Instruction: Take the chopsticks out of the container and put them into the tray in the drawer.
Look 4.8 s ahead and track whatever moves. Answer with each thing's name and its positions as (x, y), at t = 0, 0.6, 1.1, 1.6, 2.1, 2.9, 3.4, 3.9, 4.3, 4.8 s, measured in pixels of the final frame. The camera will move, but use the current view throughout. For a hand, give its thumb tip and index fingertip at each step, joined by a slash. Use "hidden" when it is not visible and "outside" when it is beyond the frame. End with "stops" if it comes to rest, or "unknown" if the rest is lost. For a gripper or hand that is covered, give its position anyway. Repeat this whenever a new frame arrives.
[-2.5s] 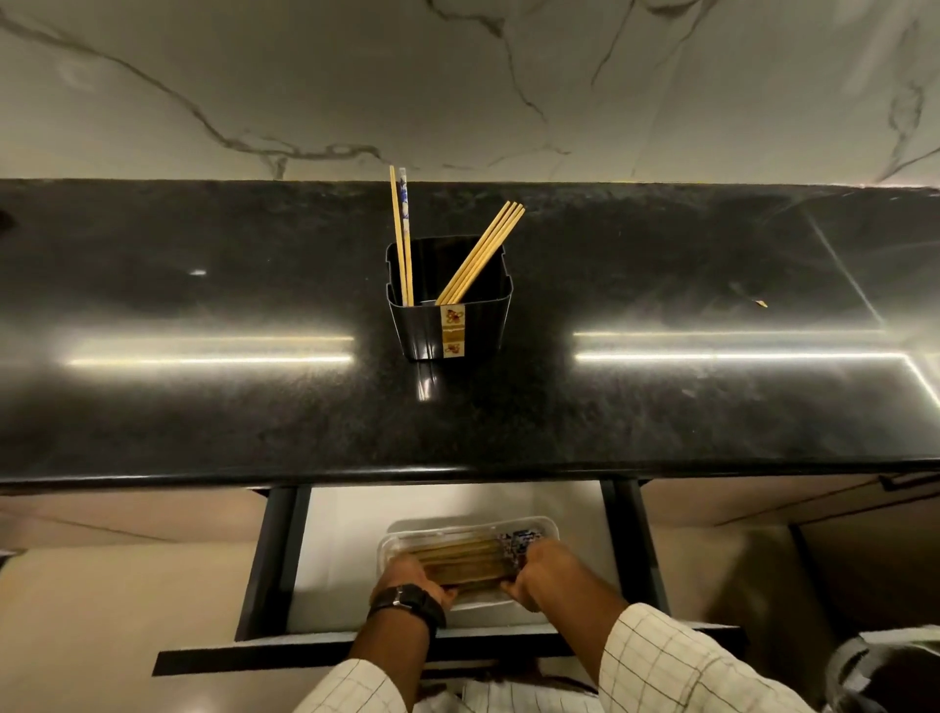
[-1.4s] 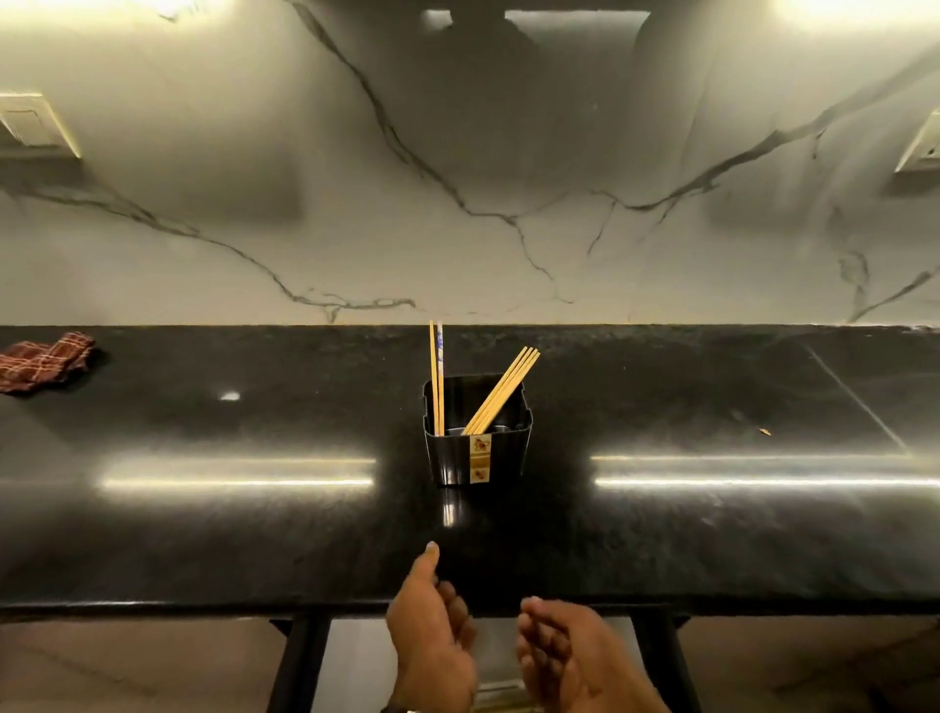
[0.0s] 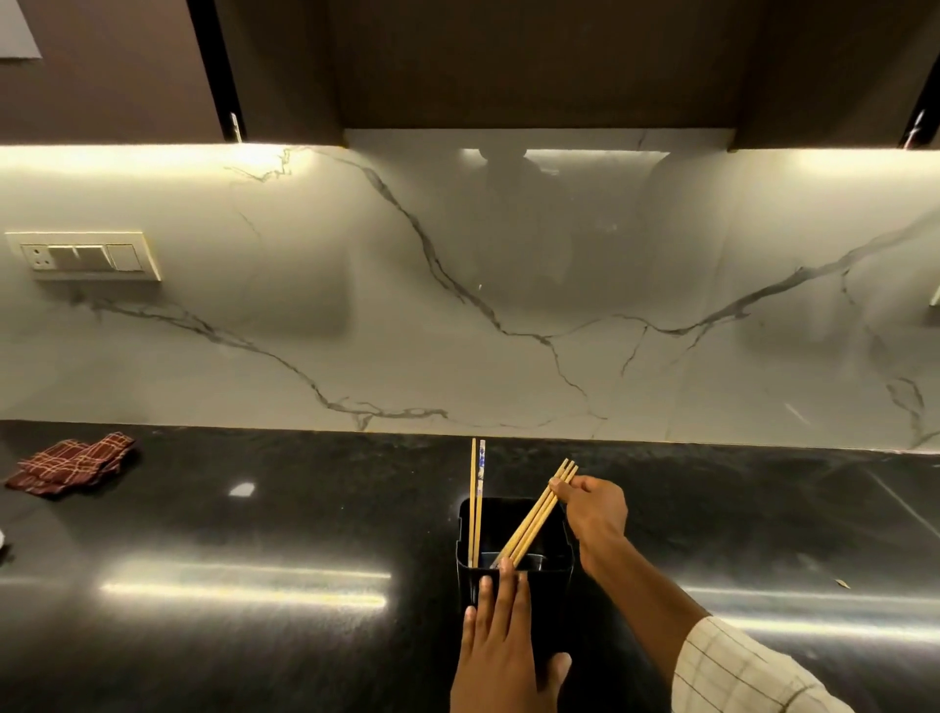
bunch of wooden chopsticks with blue-white ends: (532, 522) (593, 504) (589, 681) outside outside outside outside outside hidden hidden
left hand: (567, 646)/(515, 560) (553, 576)/(525, 551) (518, 645)/(535, 633) outside outside outside outside outside outside (489, 561)/(450, 551)
right hand: (558, 480)/(556, 489) (670, 474)/(659, 473) (690, 691)/(681, 680) outside outside outside outside outside outside (583, 521)/(602, 501)

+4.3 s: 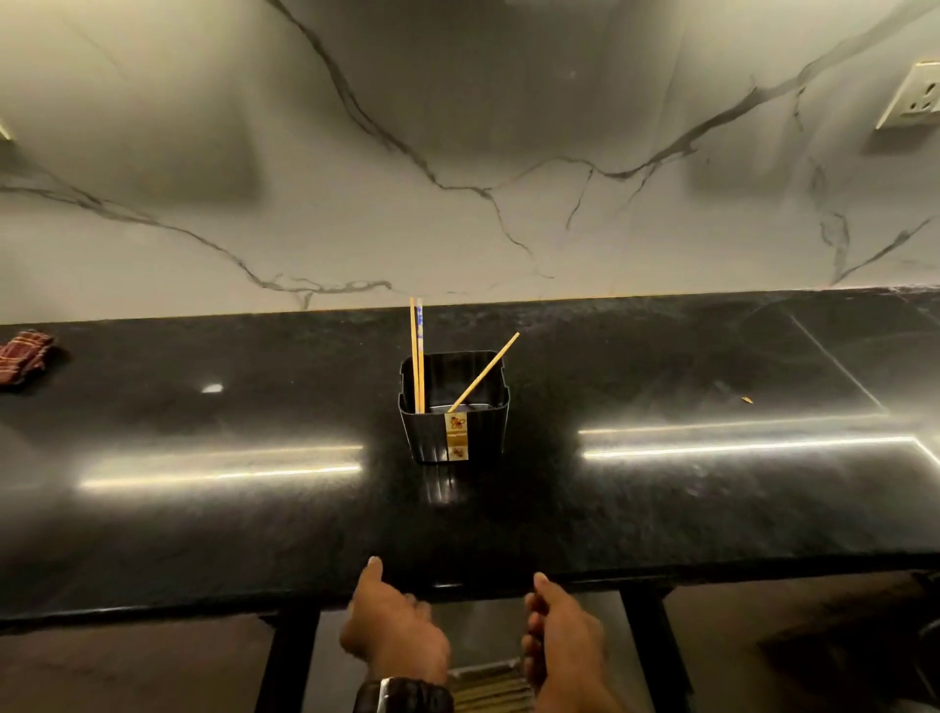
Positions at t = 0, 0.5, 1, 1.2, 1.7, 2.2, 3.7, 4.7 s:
bunch of wooden chopsticks with blue-white ends: (419, 363) (419, 363) (416, 357) (407, 357) (410, 344) (441, 280) (465, 363) (456, 505)
left hand: (383, 555)/(397, 560) (425, 401)/(390, 399) (425, 402)/(400, 390) (426, 399)/(403, 389) (425, 399)/(414, 395) (390, 344)/(401, 367) (420, 274)/(438, 278) (446, 375)/(454, 399)
right hand: (534, 575)/(520, 603) (516, 360)/(536, 343) (427, 334)/(436, 325) (395, 342)/(408, 333) (405, 324)/(406, 315) (463, 252)/(469, 244) (452, 265)/(443, 243) (440, 408)/(424, 383)

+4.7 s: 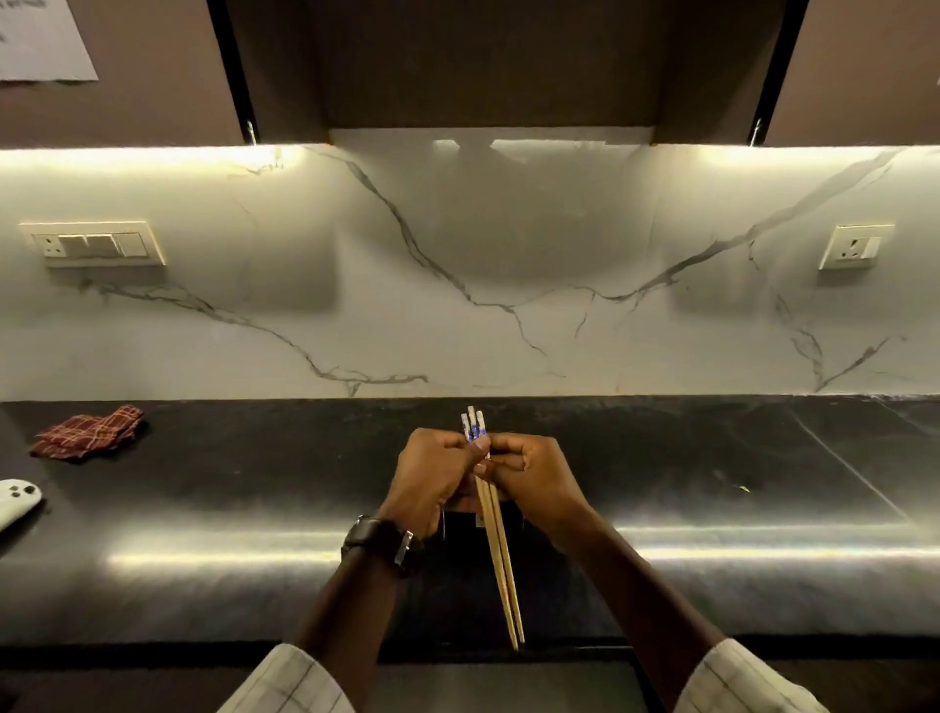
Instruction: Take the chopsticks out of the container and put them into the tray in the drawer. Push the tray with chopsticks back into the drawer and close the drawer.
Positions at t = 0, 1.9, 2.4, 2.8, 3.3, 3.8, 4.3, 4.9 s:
black-framed drawer with white interior: (477, 688) (477, 688) (477, 688) (477, 688) (477, 688) (477, 688) (477, 688) outside

